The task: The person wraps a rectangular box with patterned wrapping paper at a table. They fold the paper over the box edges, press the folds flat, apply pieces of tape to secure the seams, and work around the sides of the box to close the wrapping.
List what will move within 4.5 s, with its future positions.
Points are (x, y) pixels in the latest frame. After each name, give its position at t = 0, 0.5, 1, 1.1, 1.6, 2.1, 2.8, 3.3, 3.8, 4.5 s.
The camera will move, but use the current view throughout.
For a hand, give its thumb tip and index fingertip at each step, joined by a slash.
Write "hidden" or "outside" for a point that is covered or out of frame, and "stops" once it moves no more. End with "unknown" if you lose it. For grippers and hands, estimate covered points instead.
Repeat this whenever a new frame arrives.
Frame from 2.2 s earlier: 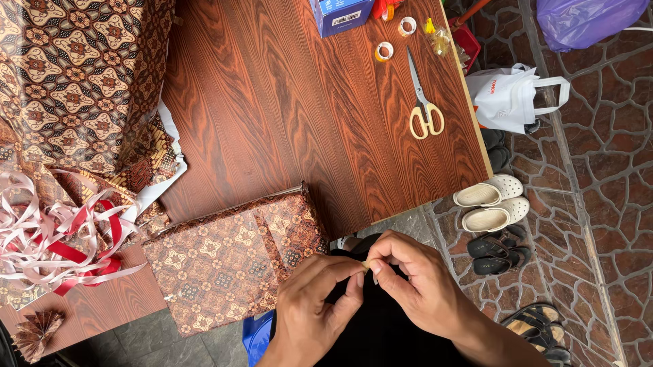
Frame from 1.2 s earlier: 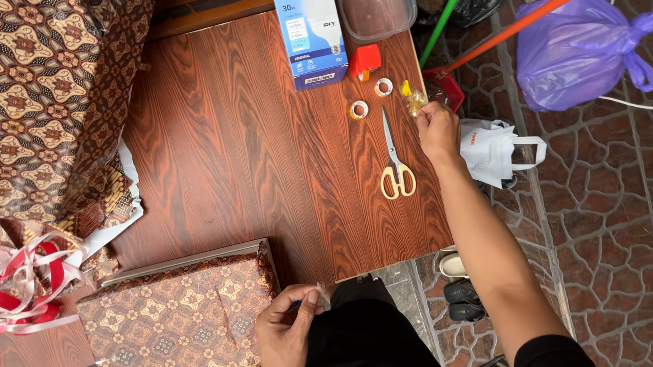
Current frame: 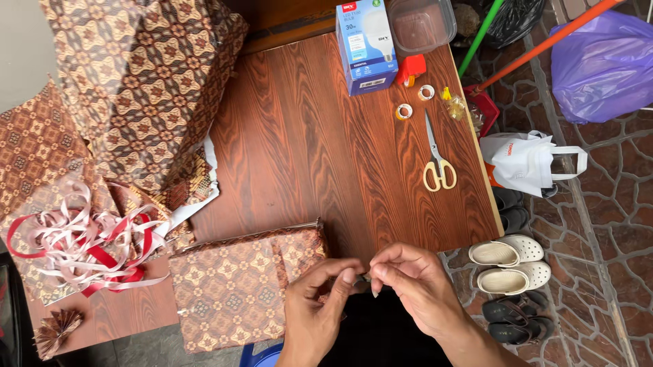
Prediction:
small piece of clear tape: (365, 277) (356, 300) (354, 295) (354, 294) (351, 287) (344, 285) (345, 278) (346, 277) (337, 282) (337, 279)
left hand: (352, 273)/(358, 265) (353, 312)/(347, 306) (356, 311)/(349, 300) (355, 310)/(347, 298) (349, 301)/(341, 291) (343, 296)/(336, 289) (327, 289)/(335, 276) (338, 285)/(341, 275) (326, 281)/(334, 285) (317, 276)/(326, 280)
right hand: (380, 269)/(374, 268) (378, 291)/(366, 290) (378, 294)/(364, 295) (377, 293)/(364, 293) (372, 289)/(360, 285) (367, 285)/(355, 283) (368, 277)/(354, 277) (363, 280)/(351, 277) (360, 285)/(343, 282) (342, 281)/(351, 263)

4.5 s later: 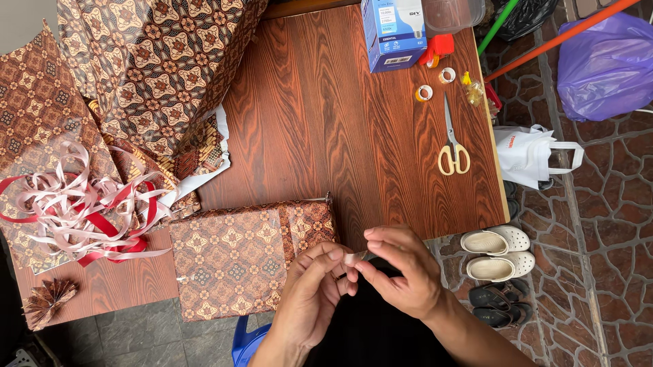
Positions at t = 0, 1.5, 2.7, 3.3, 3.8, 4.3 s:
box wrapped in brown batik paper: (253, 260) (260, 247) (289, 176) (276, 182) (291, 184) (288, 206)
small piece of clear tape: (355, 257) hidden hidden hidden (387, 228) (377, 242)
left hand: (334, 253)/(343, 258) (203, 295)/(185, 300) (269, 259)/(267, 249) (266, 262)/(266, 262) (276, 270)/(273, 253) (274, 267)/(272, 259)
right hand: (359, 260)/(375, 241) (330, 227)/(348, 177) (348, 235)/(389, 213) (336, 238)/(379, 216) (344, 241)/(388, 235) (344, 248)/(375, 250)

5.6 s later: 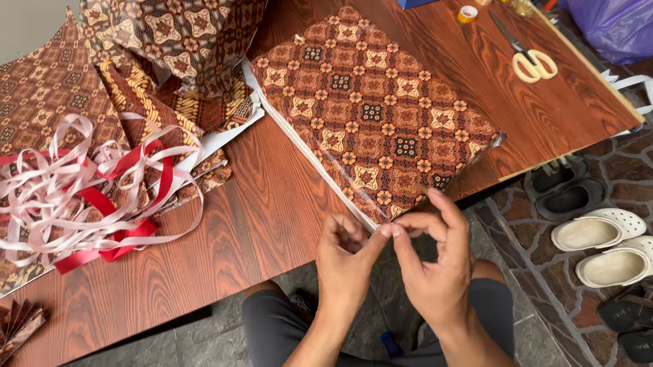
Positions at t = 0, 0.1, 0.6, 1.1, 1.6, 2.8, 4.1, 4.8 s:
left hand: (383, 231)/(358, 231) (383, 231)/(355, 225) (389, 244)/(379, 215) (380, 234)/(376, 224) (382, 232)/(375, 226) (392, 244)/(382, 241) (374, 231)/(387, 207) (389, 225)/(387, 207)
right hand: (394, 229)/(434, 192) (394, 226)/(432, 191) (398, 232)/(432, 195) (410, 240)/(452, 198) (391, 234)/(400, 211) (411, 237)/(451, 218) (418, 224)/(497, 189) (405, 239)/(501, 239)

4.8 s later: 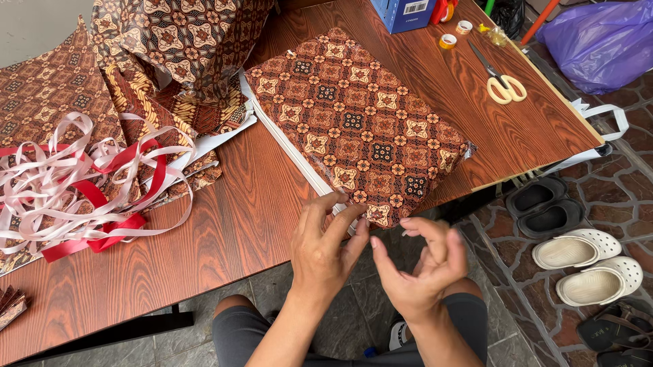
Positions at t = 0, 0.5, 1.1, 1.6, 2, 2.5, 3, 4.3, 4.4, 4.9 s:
small piece of clear tape: hidden hidden hidden hidden (436, 210) (420, 224) hidden hidden hidden hidden
left hand: (364, 223)/(360, 204) (366, 224)/(361, 206) (369, 223)/(352, 202) (363, 227)/(364, 204) (358, 228)/(366, 205) (366, 230)/(363, 206) (364, 227)/(348, 213) (364, 233)/(355, 224) (363, 234)/(354, 225) (376, 241)/(357, 218)
right hand: (379, 238)/(453, 227) (377, 224)/(408, 233) (375, 221)/(400, 218) (387, 229)/(429, 205) (377, 245)/(435, 218) (375, 245)/(425, 228) (371, 241)/(418, 233) (380, 222)/(402, 208) (370, 222)/(382, 201) (375, 227)/(375, 201)

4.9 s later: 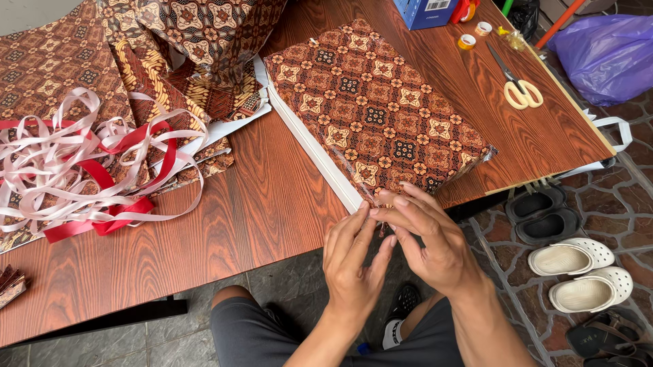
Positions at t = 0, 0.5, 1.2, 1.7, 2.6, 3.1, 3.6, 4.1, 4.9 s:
left hand: (390, 239)/(373, 215) (389, 238)/(382, 233) (382, 229)/(374, 212) (382, 226)/(377, 209) (374, 244)/(373, 224) (376, 222)/(377, 201) (368, 219)/(374, 198) (372, 228)/(374, 199) (366, 217)/(363, 187)
right hand: (390, 225)/(399, 198) (397, 235)/(370, 209) (395, 231)/(402, 209) (393, 220)/(415, 226) (391, 224)/(418, 229) (393, 225)/(416, 226) (379, 226)/(404, 224) (396, 238)/(413, 229) (375, 218)/(409, 201)

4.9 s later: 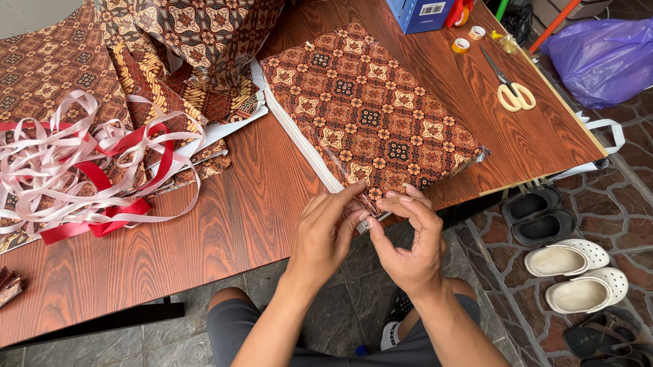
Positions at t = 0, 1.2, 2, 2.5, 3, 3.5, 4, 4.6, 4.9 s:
box wrapped in brown batik paper: (368, 119) (373, 120) (345, 129) (342, 143) (348, 132) stops
left hand: (362, 217)/(358, 187) (370, 209)/(365, 158) (419, 198)/(395, 165) (428, 189)/(411, 172) (432, 187)/(459, 147) (434, 186)/(460, 149) (435, 186)/(460, 147) (430, 186)/(460, 150) (442, 190)/(460, 150)
right hand: (371, 218)/(403, 200) (369, 223)/(435, 206) (431, 203)/(482, 184) (444, 191)/(482, 173) (428, 196)/(483, 186) (441, 185)/(490, 184) (440, 187)/(489, 182) (440, 184)/(478, 171) (440, 183)/(479, 170)

